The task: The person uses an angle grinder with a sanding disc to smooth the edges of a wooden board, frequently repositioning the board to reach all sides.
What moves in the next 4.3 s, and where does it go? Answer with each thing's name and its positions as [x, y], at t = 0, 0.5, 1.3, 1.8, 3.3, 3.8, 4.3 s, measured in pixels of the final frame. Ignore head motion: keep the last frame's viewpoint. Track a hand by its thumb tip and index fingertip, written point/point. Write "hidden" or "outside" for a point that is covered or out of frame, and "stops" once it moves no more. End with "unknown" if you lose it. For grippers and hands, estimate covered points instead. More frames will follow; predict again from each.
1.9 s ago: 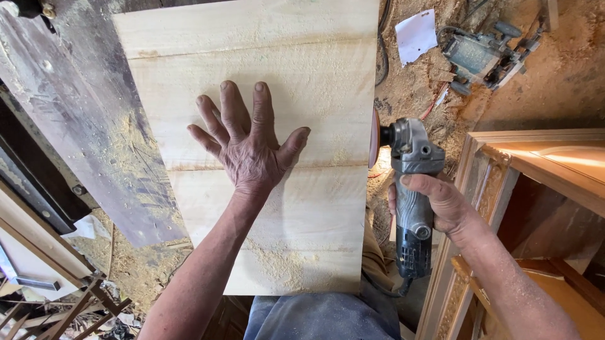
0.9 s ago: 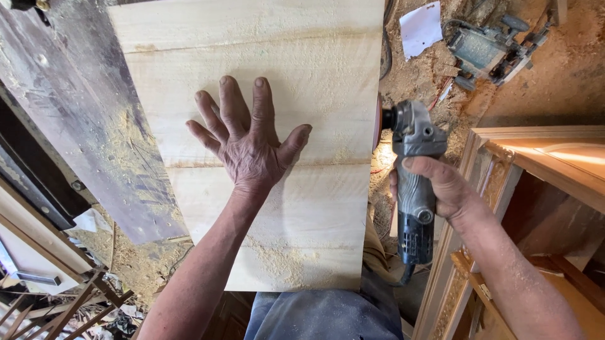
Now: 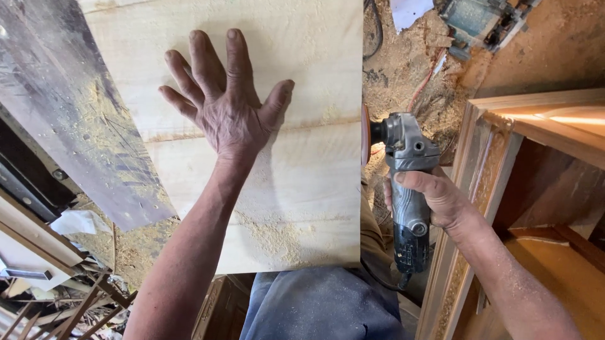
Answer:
pale wooden board: [253, 111] [262, 132] [238, 173] [238, 173] hidden outside [390, 165]
angle grinder with sanding disc: [408, 187] [406, 253] outside outside [79, 193] stops
left hand: [292, 84]/[232, 36] [290, 82]/[229, 24] [370, 327]/[386, 298] outside/[303, 316] outside outside outside
right hand: [398, 181]/[385, 168] [389, 237]/[382, 225] [525, 248]/[492, 230] [338, 276]/[321, 251] unknown

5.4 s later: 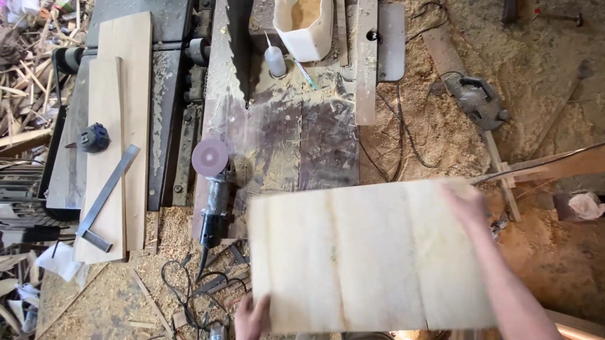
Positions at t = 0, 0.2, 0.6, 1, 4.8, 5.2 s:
pale wooden board: [373, 257] [320, 255] [324, 249] [328, 243] [320, 236] [320, 236]
right hand: [444, 189]/[449, 186] [350, 172]/[360, 162] [359, 216]/[377, 195] [376, 276]/[378, 274] unknown

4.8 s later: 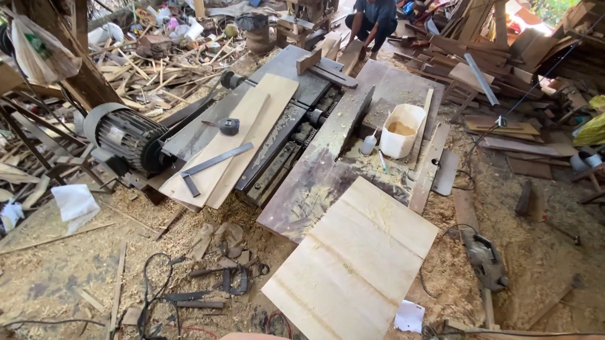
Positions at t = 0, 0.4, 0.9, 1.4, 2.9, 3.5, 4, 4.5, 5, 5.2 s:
pale wooden board: [354, 257] [354, 257] [354, 257] [354, 257] [397, 231] [399, 222] [403, 216] stops
angle grinder with sanding disc: hidden hidden outside outside outside [418, 320] [424, 304] [425, 299] [429, 291] [430, 291]

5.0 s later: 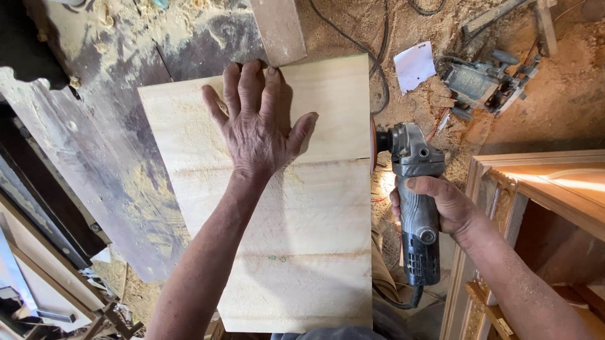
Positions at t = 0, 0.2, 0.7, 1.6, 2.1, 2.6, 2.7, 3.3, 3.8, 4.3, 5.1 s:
pale wooden board: [276, 203] [279, 204] [284, 201] [281, 204] [280, 201] [280, 201] [281, 198] [285, 195] [293, 196] [290, 204] [286, 212]
angle grinder with sanding disc: [416, 198] [417, 193] [416, 186] [418, 167] [419, 144] [419, 145] [421, 150] [420, 158] [418, 183] [417, 235] [408, 310]
left hand: [314, 114]/[273, 73] [314, 114]/[275, 74] [314, 114]/[275, 75] [314, 115]/[276, 75] [314, 116]/[275, 76] [314, 116]/[275, 76] [314, 117]/[275, 76] [316, 116]/[275, 74] [321, 118]/[277, 76] [314, 117]/[274, 68] [305, 103]/[266, 63]
right hand: [410, 189]/[396, 189] [409, 183]/[395, 183] [407, 177]/[395, 178] [410, 157]/[399, 158] [412, 136]/[399, 136] [412, 138]/[398, 137] [412, 142]/[397, 144] [411, 152]/[396, 150] [409, 176]/[396, 173] [408, 229]/[394, 229] [400, 301]/[390, 297]

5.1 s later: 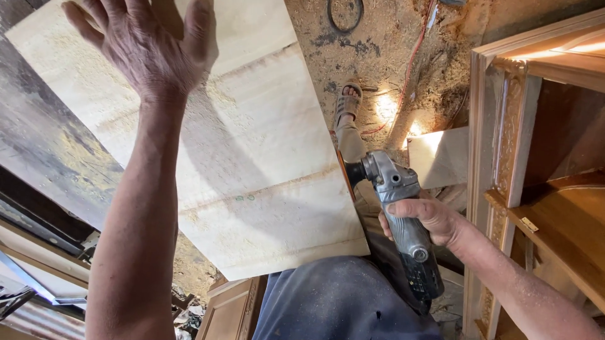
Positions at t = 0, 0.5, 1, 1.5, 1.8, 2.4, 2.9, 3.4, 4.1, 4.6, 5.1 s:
pale wooden board: [213, 132] [216, 134] [218, 135] [221, 137] [220, 134] [220, 134] [221, 136] [225, 138] [224, 137] [222, 137] [240, 163]
angle grinder with sanding disc: [403, 219] [413, 266] [404, 236] [391, 188] [383, 160] [373, 102] [362, 52] outside [355, 26] [396, 201] [493, 246]
right hand: [392, 211]/[383, 211] [398, 254]/[394, 258] [393, 224]/[385, 222] [386, 179]/[376, 180] [379, 154]/[364, 154] [372, 101]/[362, 105] [359, 51]/[351, 62] outside/[336, 5] [355, 30]/[344, 28] [390, 193]/[379, 190] [498, 215]/[472, 198]

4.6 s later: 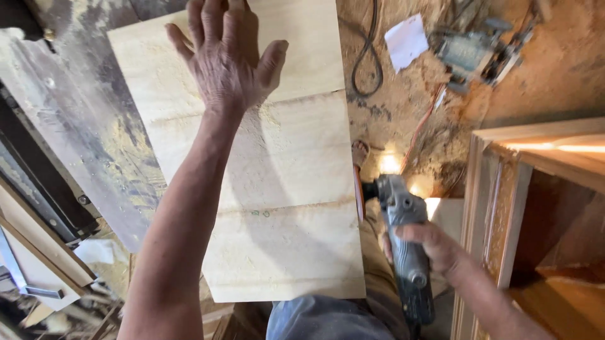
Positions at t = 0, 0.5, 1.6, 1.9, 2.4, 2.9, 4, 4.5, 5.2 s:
pale wooden board: [253, 153] [263, 179] [268, 160] [264, 255] outside [245, 299] [244, 297] [310, 206] [271, 160]
angle grinder with sanding disc: [405, 241] [494, 300] [116, 242] [100, 175] [87, 254] [87, 254] [87, 254] [87, 254] [71, 238]
left hand: [283, 44]/[244, 4] [407, 325]/[408, 304] [167, 263]/[142, 253] [153, 201]/[118, 192] outside outside/[155, 324] outside/[151, 318] [242, 298]/[227, 269] [156, 228]/[133, 215]
right hand: [397, 236]/[384, 233] [497, 274]/[472, 256] [335, 239]/[331, 227] outside/[330, 334] outside outside outside [402, 267]/[387, 257] [360, 232]/[356, 215]

